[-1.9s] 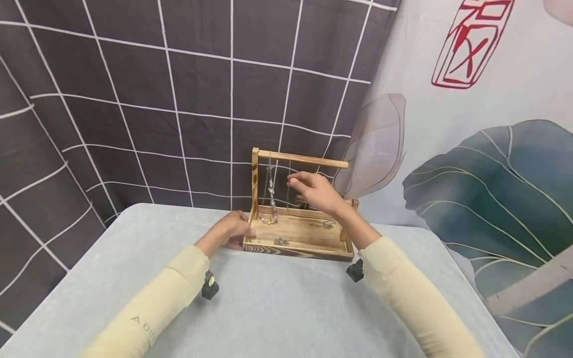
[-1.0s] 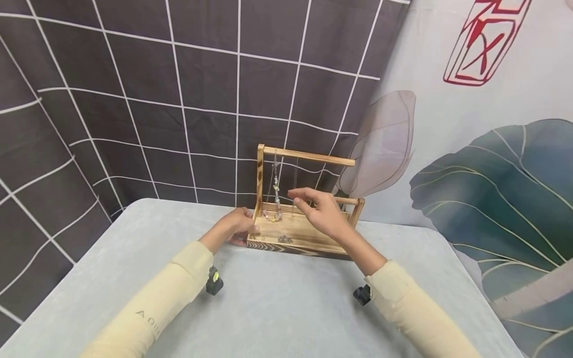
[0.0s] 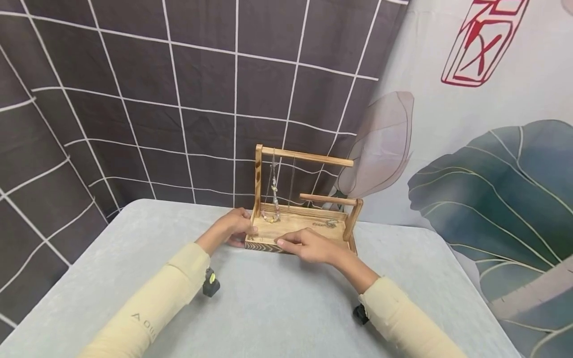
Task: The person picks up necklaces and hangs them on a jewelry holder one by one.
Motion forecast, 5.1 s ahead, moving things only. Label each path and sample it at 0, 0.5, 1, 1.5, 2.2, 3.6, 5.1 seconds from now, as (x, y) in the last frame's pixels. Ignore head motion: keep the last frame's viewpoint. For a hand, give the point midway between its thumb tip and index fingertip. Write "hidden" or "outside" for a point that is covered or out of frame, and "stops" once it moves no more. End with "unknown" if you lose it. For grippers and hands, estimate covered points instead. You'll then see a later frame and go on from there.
dark metal chain necklace: (284, 239) (285, 238) (293, 231) (296, 230) (298, 233) (300, 231) (311, 221)
right hand: (280, 243) (286, 236) (297, 224) (301, 219) (300, 235) (302, 219) (309, 203)

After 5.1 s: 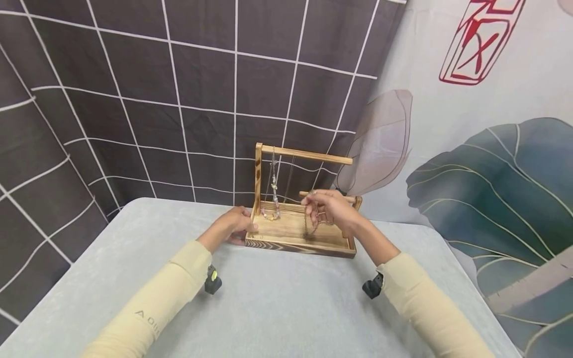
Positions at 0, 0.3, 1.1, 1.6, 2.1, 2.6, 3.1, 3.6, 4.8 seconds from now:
dark metal chain necklace: (311, 219) (314, 209) (325, 192) (332, 172) (345, 151) (360, 136) (357, 143) (339, 162) (313, 186)
right hand: (308, 201) (310, 187) (324, 156) (333, 137) (349, 113) (373, 93) (369, 107) (345, 125) (317, 154)

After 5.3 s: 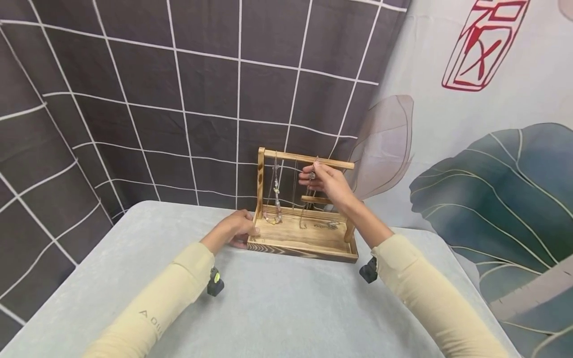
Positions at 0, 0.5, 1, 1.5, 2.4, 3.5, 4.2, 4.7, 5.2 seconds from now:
silver necklace with pale beads: (329, 225) (329, 225) (329, 225) (329, 225) (329, 225) hidden (319, 231) (314, 232) (310, 237)
right hand: (312, 165) (304, 166) (312, 171) (313, 178) (309, 201) (317, 223) (311, 231) (300, 236) (316, 231)

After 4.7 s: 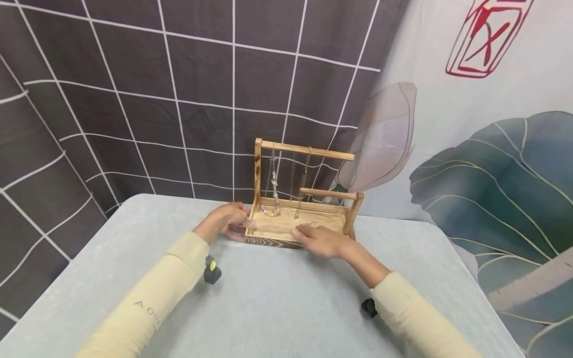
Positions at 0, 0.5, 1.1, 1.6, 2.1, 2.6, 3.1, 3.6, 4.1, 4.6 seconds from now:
silver necklace with pale beads: (312, 226) (308, 231) (306, 231) (310, 227) (313, 223) (320, 215) (325, 198) (331, 182) (338, 167) (355, 149)
right hand: (299, 229) (315, 224) (314, 222) (319, 212) (319, 208) (318, 192) (323, 175) (331, 159) (339, 139) (356, 122)

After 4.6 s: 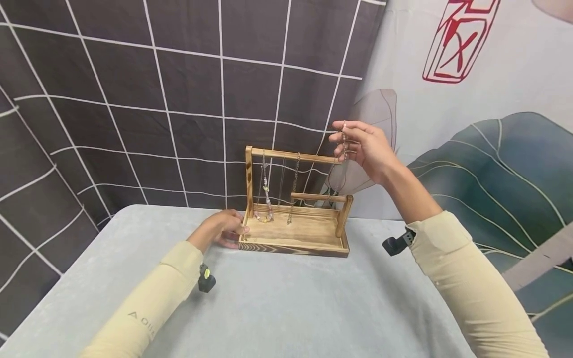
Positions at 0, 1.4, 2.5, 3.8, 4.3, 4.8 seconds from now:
silver necklace with pale beads: (339, 152) (331, 161) (307, 179) stops
right hand: (341, 127) (333, 142) (307, 157) (311, 174) (312, 177) (308, 179)

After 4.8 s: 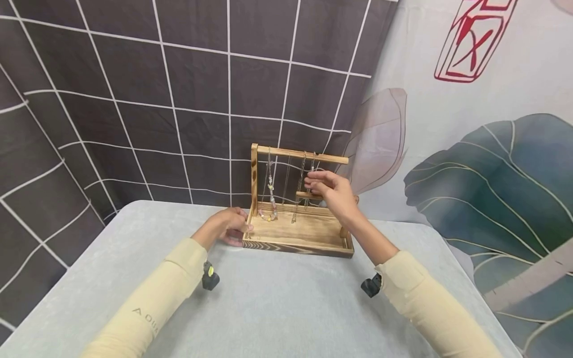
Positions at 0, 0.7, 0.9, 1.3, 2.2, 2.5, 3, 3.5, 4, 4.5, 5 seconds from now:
thin necklace with small pendant: hidden hidden hidden hidden hidden hidden (275, 236) (278, 236) (288, 235) stops
right hand: (314, 179) (274, 216) (268, 224) (264, 238) (254, 242) (256, 241) (283, 234) (308, 226) (318, 231) (311, 229) (310, 228)

